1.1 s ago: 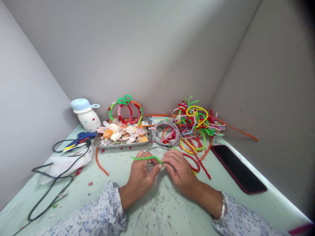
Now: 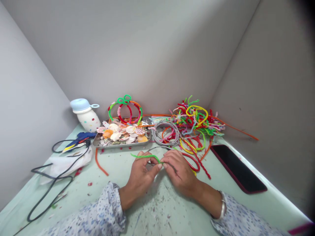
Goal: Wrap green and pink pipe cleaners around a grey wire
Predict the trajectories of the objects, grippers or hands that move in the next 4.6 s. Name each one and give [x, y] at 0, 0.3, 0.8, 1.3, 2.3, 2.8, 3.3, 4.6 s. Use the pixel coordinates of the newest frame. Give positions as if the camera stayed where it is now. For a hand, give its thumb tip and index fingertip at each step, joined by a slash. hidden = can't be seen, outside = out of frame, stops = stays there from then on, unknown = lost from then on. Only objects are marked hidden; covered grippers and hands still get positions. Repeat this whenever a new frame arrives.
left hand: [160, 163]/[159, 168] [160, 164]/[159, 168] [160, 163]/[159, 167] [160, 162]/[159, 166] [160, 162]/[158, 162] stops

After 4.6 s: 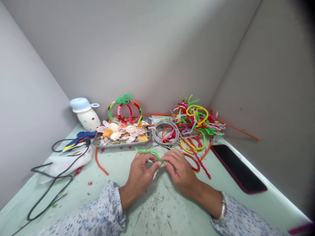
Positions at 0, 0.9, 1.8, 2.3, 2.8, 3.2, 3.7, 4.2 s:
green pipe cleaner: [153, 153] [152, 153] [152, 153] [152, 153] [153, 151] [154, 150] [155, 149] [159, 157]

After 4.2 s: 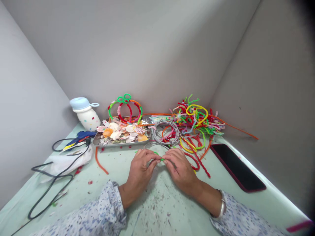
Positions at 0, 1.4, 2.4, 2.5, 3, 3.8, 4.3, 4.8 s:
green pipe cleaner: [158, 156] [161, 159] [161, 160] [161, 160] [161, 163] [162, 161] [160, 162] [158, 169]
left hand: [159, 159]/[161, 159] [159, 160]/[160, 162] [160, 159]/[160, 164] [159, 159]/[160, 164] [159, 160]/[160, 166] [162, 165]/[163, 161] [143, 154]/[150, 152] [162, 162]/[163, 157]
right hand: [166, 160]/[161, 160] [166, 160]/[160, 159] [166, 161]/[160, 160] [166, 160]/[160, 160] [164, 161]/[160, 161] [172, 155]/[168, 154] [174, 154]/[170, 152] [169, 159]/[164, 159]

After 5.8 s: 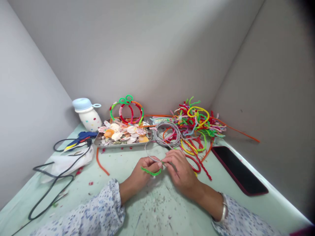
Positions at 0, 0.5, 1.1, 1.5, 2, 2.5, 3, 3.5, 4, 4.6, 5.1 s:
green pipe cleaner: [155, 174] [153, 172] [153, 169] [152, 168] [154, 161] [155, 157] [155, 158] [155, 157] stops
grey wire ring with yellow wrapping: [159, 149] [159, 148] [160, 147] [161, 147] [162, 146] [163, 149] [163, 150] [163, 151] [164, 152] stops
left hand: [164, 163]/[162, 169] [163, 164]/[160, 169] [161, 167]/[159, 170] [158, 168]/[155, 171] [160, 162]/[160, 168] [158, 163]/[162, 158] [157, 164]/[159, 165] [161, 164]/[159, 168] [160, 161]/[159, 163] [164, 163]/[162, 164] [165, 164]/[162, 168]
right hand: [167, 163]/[163, 163] [166, 163]/[162, 163] [166, 164]/[162, 165] [166, 165]/[161, 166] [167, 163]/[163, 162] [168, 161]/[164, 161] [167, 163]/[163, 162] [167, 164]/[163, 163] [172, 161]/[169, 154] [169, 158]/[170, 162] [167, 161]/[166, 164]

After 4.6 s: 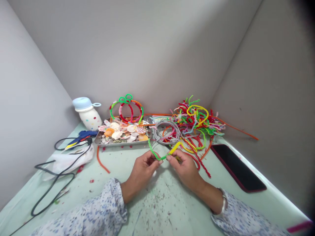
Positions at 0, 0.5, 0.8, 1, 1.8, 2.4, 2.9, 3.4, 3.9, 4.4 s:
right hand: [168, 156]/[170, 160] [166, 159]/[165, 161] [166, 158]/[164, 160] [166, 158]/[164, 160] [166, 159]/[165, 162] [165, 160]/[165, 163] [164, 161]/[163, 163] [167, 156]/[165, 158] [167, 155]/[168, 159] [167, 155]/[167, 159]

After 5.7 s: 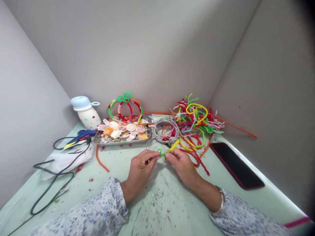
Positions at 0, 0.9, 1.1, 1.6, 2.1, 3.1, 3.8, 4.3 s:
green pipe cleaner: [161, 154] [162, 155] [162, 155] [162, 157] [161, 160] [162, 164] [159, 170] [157, 172]
left hand: [159, 158]/[162, 155] [158, 157]/[161, 157] [158, 158]/[163, 157] [158, 157]/[161, 159] [157, 157]/[161, 159] [160, 158]/[162, 163] [164, 159]/[165, 164] [163, 158]/[163, 167]

